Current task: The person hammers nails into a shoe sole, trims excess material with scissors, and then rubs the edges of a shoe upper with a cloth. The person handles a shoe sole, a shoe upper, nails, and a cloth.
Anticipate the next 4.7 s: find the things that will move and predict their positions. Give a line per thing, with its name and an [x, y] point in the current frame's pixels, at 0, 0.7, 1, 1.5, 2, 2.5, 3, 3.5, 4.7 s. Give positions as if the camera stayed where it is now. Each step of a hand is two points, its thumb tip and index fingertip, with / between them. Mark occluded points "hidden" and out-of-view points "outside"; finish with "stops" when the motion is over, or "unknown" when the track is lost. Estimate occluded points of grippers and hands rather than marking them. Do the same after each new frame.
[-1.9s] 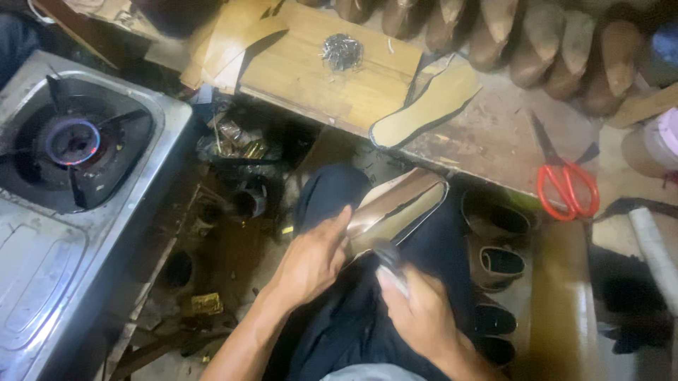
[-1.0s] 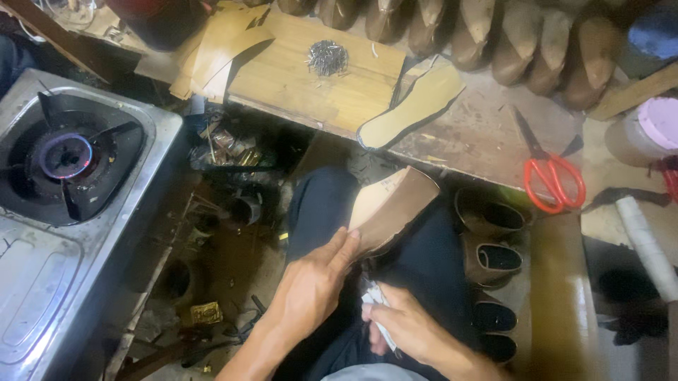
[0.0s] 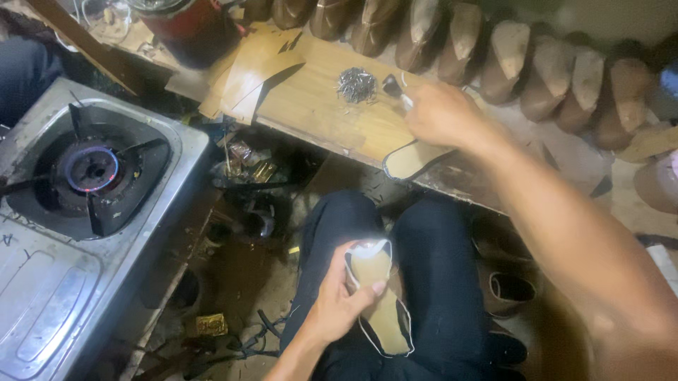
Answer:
brown leather shoe on a last: [378, 298] [458, 300] [451, 296] [455, 293] [441, 287] [456, 295] [454, 294] [445, 292] [451, 306]
pliers with white wrapped handles: [409, 102] [467, 278] [464, 285] [472, 294] [466, 279] [478, 273] [484, 280] [479, 283] [482, 305]
left hand: [380, 281]/[372, 244] [471, 275]/[466, 234] [475, 269]/[469, 227] [472, 256]/[462, 227] [457, 244]/[454, 224] [472, 256]/[465, 229] [471, 252]/[464, 233] [462, 256]/[459, 231] [475, 271]/[474, 245]
right hand: [409, 114]/[410, 108] [523, 288]/[491, 255] [498, 292]/[486, 253] [492, 292]/[482, 289] [491, 279]/[480, 242] [518, 279]/[490, 247] [506, 279]/[489, 247] [496, 276]/[485, 247] [500, 301]/[494, 277]

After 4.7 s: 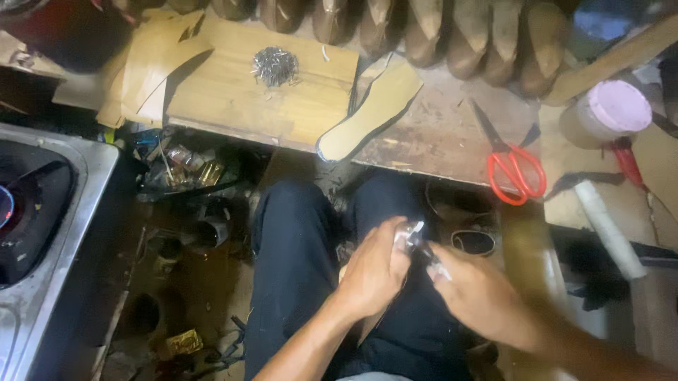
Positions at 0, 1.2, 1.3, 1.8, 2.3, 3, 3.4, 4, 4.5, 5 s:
brown leather shoe on a last: [383, 286] [392, 298] [401, 298] [397, 306] [376, 285] [380, 265] [372, 256] [366, 249] [365, 253] [359, 264]
pliers with white wrapped handles: [436, 269] [445, 290] [452, 277] [424, 283] [402, 334] stops
hammer with white wrapped handle: [604, 222] [604, 222] [604, 222] [604, 222] [604, 222] [480, 242] [440, 218] [436, 234] [476, 225] [414, 251]
left hand: [402, 246]/[401, 219] [400, 256]/[400, 234] [409, 263]/[408, 235] [412, 273]/[409, 238] [377, 243]/[378, 213] [385, 221]/[384, 202] [376, 212]/[374, 196] [369, 210]/[369, 193] [369, 215]/[371, 195] [363, 220]/[363, 197]
right hand: [432, 271]/[425, 247] [442, 293]/[435, 300] [447, 282]/[437, 287] [426, 287]/[437, 285] [473, 283]/[486, 266] [482, 223]/[476, 212] [420, 194]/[408, 182] [416, 207]/[412, 199] [449, 195]/[437, 197] [397, 240]/[395, 229]

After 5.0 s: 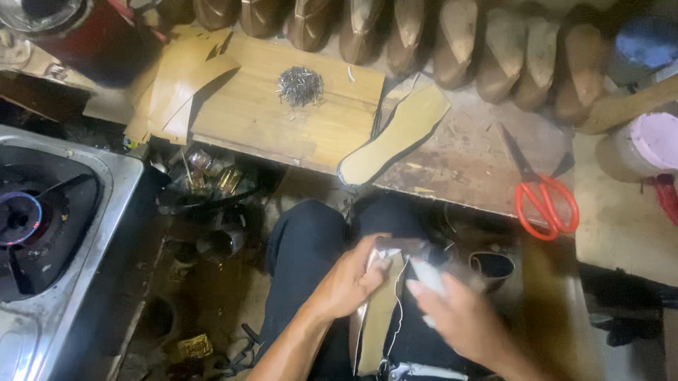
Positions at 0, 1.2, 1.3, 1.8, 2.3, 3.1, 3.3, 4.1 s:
brown leather shoe on a last: [378, 310] [372, 304] [371, 303] [371, 303] [371, 306] [370, 307] [369, 307] [377, 341]
hammer with white wrapped handle: [434, 291] [469, 310] [523, 364] [425, 286] [433, 286] [441, 304] [459, 328] [647, 256]
left hand: [384, 264]/[385, 237] [340, 221]/[386, 226] [341, 220]/[386, 225] [346, 221]/[380, 223] [341, 223]/[384, 227] [338, 222]/[384, 226] [338, 222]/[383, 226] [396, 288]/[379, 268]
right hand: [420, 290]/[417, 274] [441, 315]/[435, 295] [442, 323]/[436, 310] [425, 280]/[423, 283] [423, 289]/[422, 274] [429, 318]/[424, 295] [419, 323]/[418, 296] [627, 261]/[649, 259]

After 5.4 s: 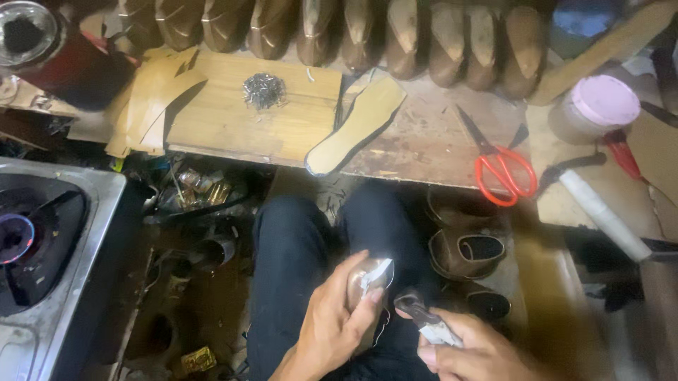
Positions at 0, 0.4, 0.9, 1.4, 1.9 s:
brown leather shoe on a last: [367, 302] [390, 315] [389, 318] [331, 315] [281, 326]
pliers with white wrapped handles: [434, 330] [439, 328] [448, 311] [402, 315] [341, 315]
left hand: [376, 295]/[365, 257] [398, 318]/[383, 273] [396, 326]/[382, 279] [351, 311]/[317, 270] [260, 321]/[280, 265]
right hand: [427, 354]/[412, 332] [448, 351]/[416, 326] [448, 328]/[433, 310] [393, 324]/[377, 282] [346, 328]/[321, 280]

